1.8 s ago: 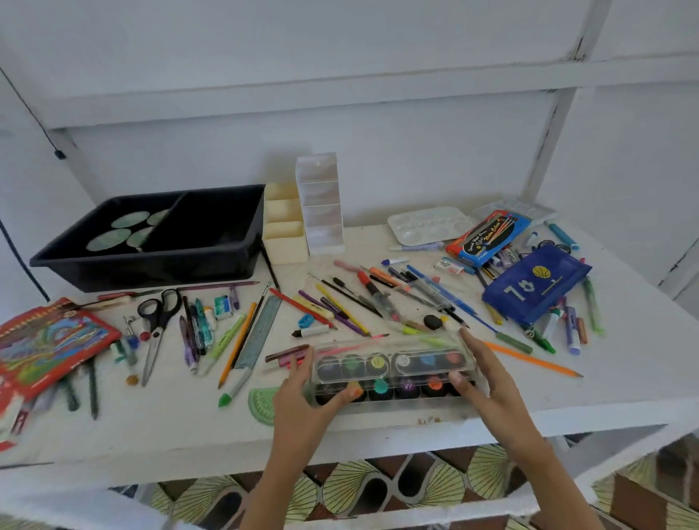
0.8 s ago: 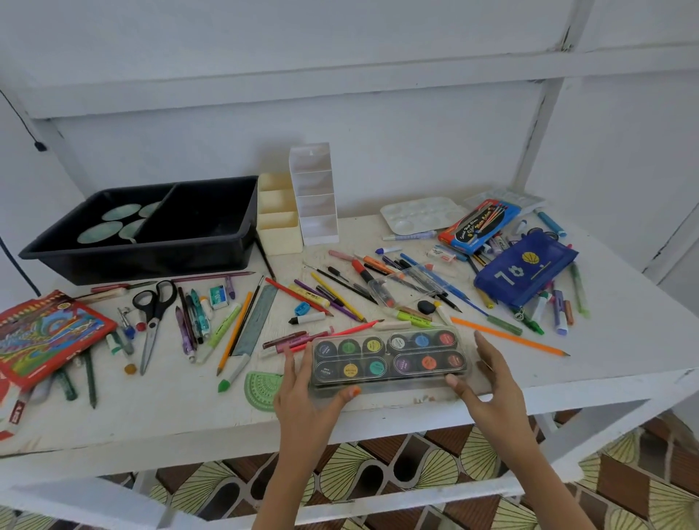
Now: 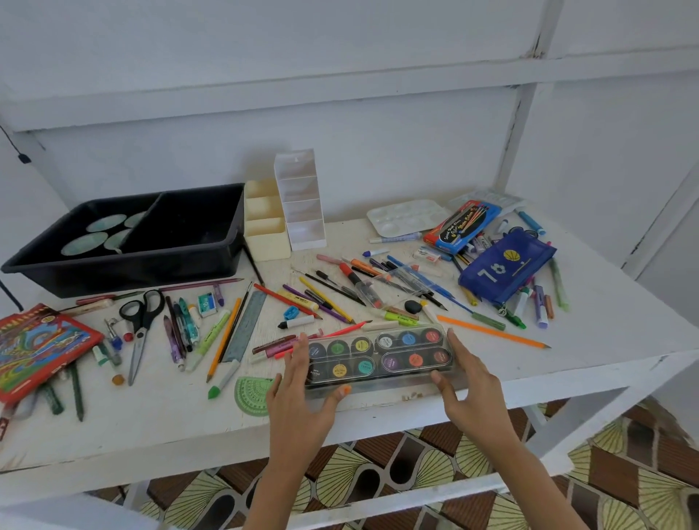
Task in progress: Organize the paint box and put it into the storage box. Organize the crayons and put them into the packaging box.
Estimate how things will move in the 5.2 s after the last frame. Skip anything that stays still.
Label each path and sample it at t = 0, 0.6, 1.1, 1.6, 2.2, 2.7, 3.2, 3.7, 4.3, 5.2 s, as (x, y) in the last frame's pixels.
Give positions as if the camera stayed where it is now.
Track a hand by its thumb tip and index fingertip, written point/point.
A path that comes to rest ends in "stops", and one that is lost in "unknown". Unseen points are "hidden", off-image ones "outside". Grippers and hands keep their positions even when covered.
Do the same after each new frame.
watercolor paint box: (379, 357) (419, 352) (574, 340) (605, 339) (578, 317) (599, 314) stops
clear plastic crayon tray: (384, 282) (384, 282) (384, 282) (384, 282) (384, 282) (384, 282) (411, 276) (403, 272) (388, 365) (385, 369)
left hand: (348, 382)/(303, 331) (395, 391)/(365, 341) (582, 369)/(549, 319) (634, 363)/(594, 319) (600, 333)/(555, 302) (507, 300)/(482, 283) (397, 290)/(374, 274) (372, 289)/(348, 274) (339, 382)/(326, 368) (358, 387)/(348, 369)
right hand: (432, 375)/(451, 327) (446, 380)/(476, 326) (642, 363)/(671, 318) (665, 360)/(686, 315) (640, 332)/(650, 299) (545, 309)/(532, 294) (438, 273)/(436, 257) (428, 269)/(430, 251) (418, 379)/(412, 363) (396, 384)/(388, 358)

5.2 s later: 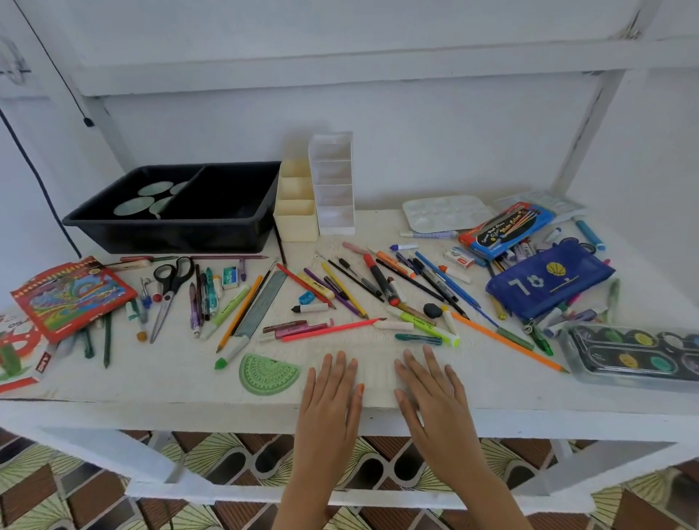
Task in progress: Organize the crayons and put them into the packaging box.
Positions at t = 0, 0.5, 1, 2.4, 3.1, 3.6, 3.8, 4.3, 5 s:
clear plastic crayon tray: (377, 377) (376, 363) stops
pale-tipped crayon: (393, 325) (398, 323) hidden (396, 354) (409, 363) (409, 359) stops
yellow crayon: (449, 320) (450, 318) (447, 318) (420, 354) stops
left hand: (357, 384)/(353, 363) (391, 330)/(392, 318) (400, 319)/(413, 300) (393, 355)/(391, 345) (419, 378)/(418, 370) (417, 374)/(422, 359) (419, 354)/(420, 336) (411, 309)/(412, 298) (400, 285)/(401, 267)
right hand: (398, 389)/(396, 360) (461, 330)/(460, 318) (448, 321)/(453, 328) (411, 369)/(415, 369) (422, 359)/(422, 341) (421, 359)/(421, 343) (431, 352)/(430, 337) (434, 287)/(426, 281) (453, 269)/(447, 257)

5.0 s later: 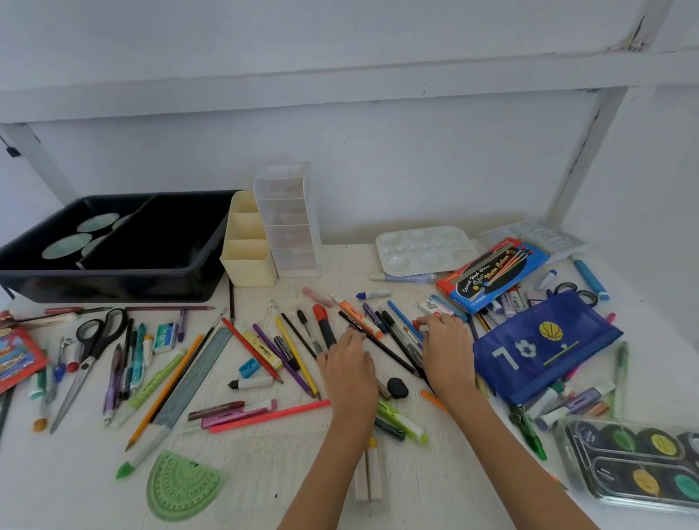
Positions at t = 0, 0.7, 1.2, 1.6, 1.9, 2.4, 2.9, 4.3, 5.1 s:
orange crayon: (422, 327) (400, 371) (365, 451) (346, 477) (343, 469) (346, 455) stops
brown crayon: hidden (327, 372) (306, 459) (306, 465) (307, 472) (317, 476) (330, 465) hidden (330, 453)
black crayon: (251, 384) (251, 384) (251, 384) (251, 384) (251, 384) (251, 384) (251, 384) (257, 383) (289, 343)
left hand: (363, 351)/(364, 327) (319, 367)/(311, 346) (300, 453)/(303, 450) (301, 464)/(301, 461) (303, 471)/(302, 465) (316, 479)/(316, 470) (334, 498)/(342, 476) (253, 386)/(258, 376) (303, 328)/(304, 317)
right hand: (428, 328)/(421, 312) (399, 370)/(399, 350) (371, 447)/(370, 434) (350, 498)/(343, 468) (349, 500)/(338, 467) (370, 464)/(363, 434) (372, 466)/(365, 433) (289, 408)/(267, 410) (346, 339)/(332, 333)

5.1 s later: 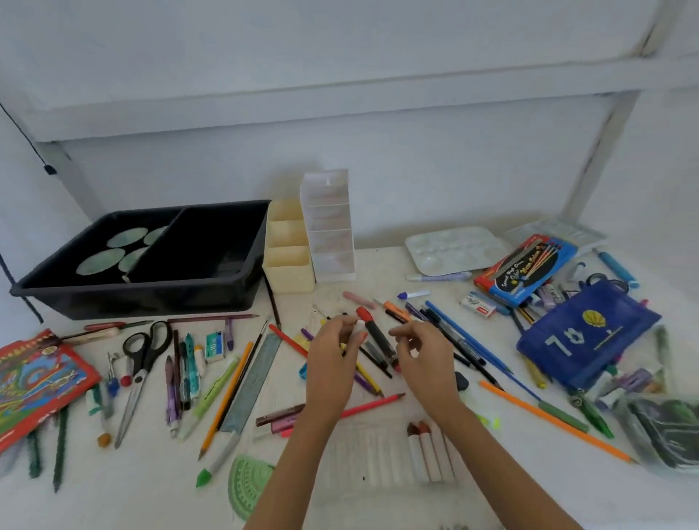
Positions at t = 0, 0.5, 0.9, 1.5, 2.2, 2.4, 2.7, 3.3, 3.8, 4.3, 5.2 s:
blue crayon: (414, 294) (408, 296) (411, 289) (423, 388) (405, 460) (405, 449) (400, 442) stops
black crayon: (345, 345) (380, 303) (364, 306) (373, 393) (380, 453) (383, 454) (381, 455) (392, 452) (390, 440) stops
green crayon: (217, 460) (217, 460) (217, 460) (217, 460) (217, 460) (217, 460) (217, 460) (217, 460) (217, 460) (217, 460) (145, 417)
left hand: (363, 328)/(362, 318) (381, 290)/(379, 283) (367, 296)/(365, 291) (372, 382)/(375, 379) (382, 443)/(379, 441) (384, 444)/(383, 443) (382, 446)/(380, 443) (395, 474)/(397, 451) (398, 473)/(400, 441) (296, 448)/(297, 427) (154, 415)/(151, 408)
right hand: (402, 338)/(389, 332) (414, 294)/(408, 277) (410, 290)/(410, 281) (422, 384)/(425, 365) (406, 478)/(403, 464) (402, 483)/(399, 447) (405, 473)/(396, 437) (423, 452)/(412, 415) (422, 451)/(410, 420) (328, 438)/(317, 423) (202, 372)/(192, 367)

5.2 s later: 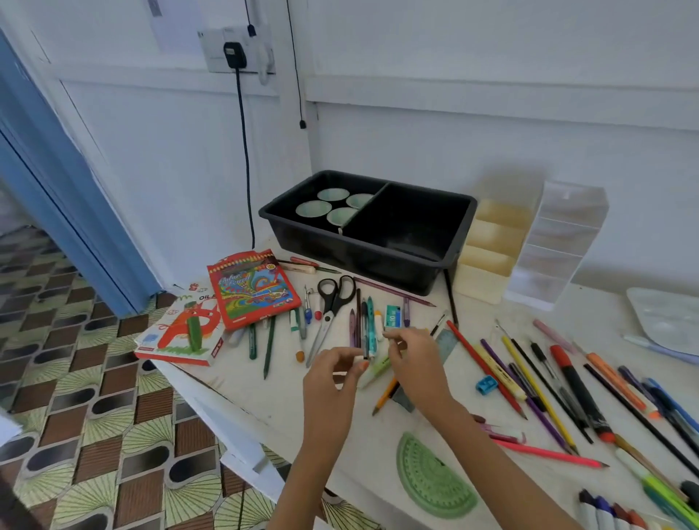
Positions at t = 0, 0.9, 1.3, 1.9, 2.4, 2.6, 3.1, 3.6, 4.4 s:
light orange crayon: (379, 323) (423, 344) (537, 438) outside (582, 523) stops
green crayon: (362, 358) (366, 370) (479, 442) outside outside (576, 529) (573, 512) (574, 524) (574, 524)
left hand: (361, 359)/(366, 353) (365, 365)/(366, 361) (475, 427)/(471, 421) (570, 526)/(584, 524) outside/(574, 527) outside/(589, 526) outside (549, 527)/(557, 489) (243, 331)/(244, 312)
right hand: (392, 338)/(383, 330) (424, 343)/(421, 335) (543, 438)/(550, 424) outside/(577, 529) outside/(595, 501) outside/(606, 502) outside/(610, 500) (612, 528)/(581, 495) (291, 323)/(290, 304)

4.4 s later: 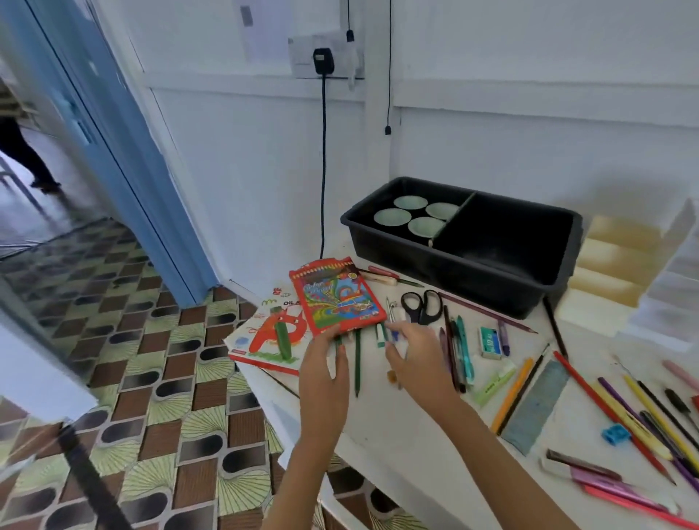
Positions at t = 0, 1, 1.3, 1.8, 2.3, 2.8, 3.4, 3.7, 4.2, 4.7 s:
red crayon: (406, 324) (406, 324) (406, 324) (405, 319) (410, 325) (461, 347) (673, 482) outside outside outside
red color pencil box: (335, 295) (286, 310) stops
left hand: (341, 346)/(343, 326) (264, 324)/(251, 309) (274, 330)/(260, 314) (346, 320)/(342, 298) (372, 337)/(372, 316) (385, 350)/(385, 334) (561, 453)/(552, 420) outside outside outside
right hand: (387, 341)/(384, 320) (292, 343)/(307, 306) (297, 341)/(312, 308) (403, 320)/(409, 307) (407, 328)/(411, 314) (453, 335)/(459, 320) (693, 471)/(663, 460) outside outside outside

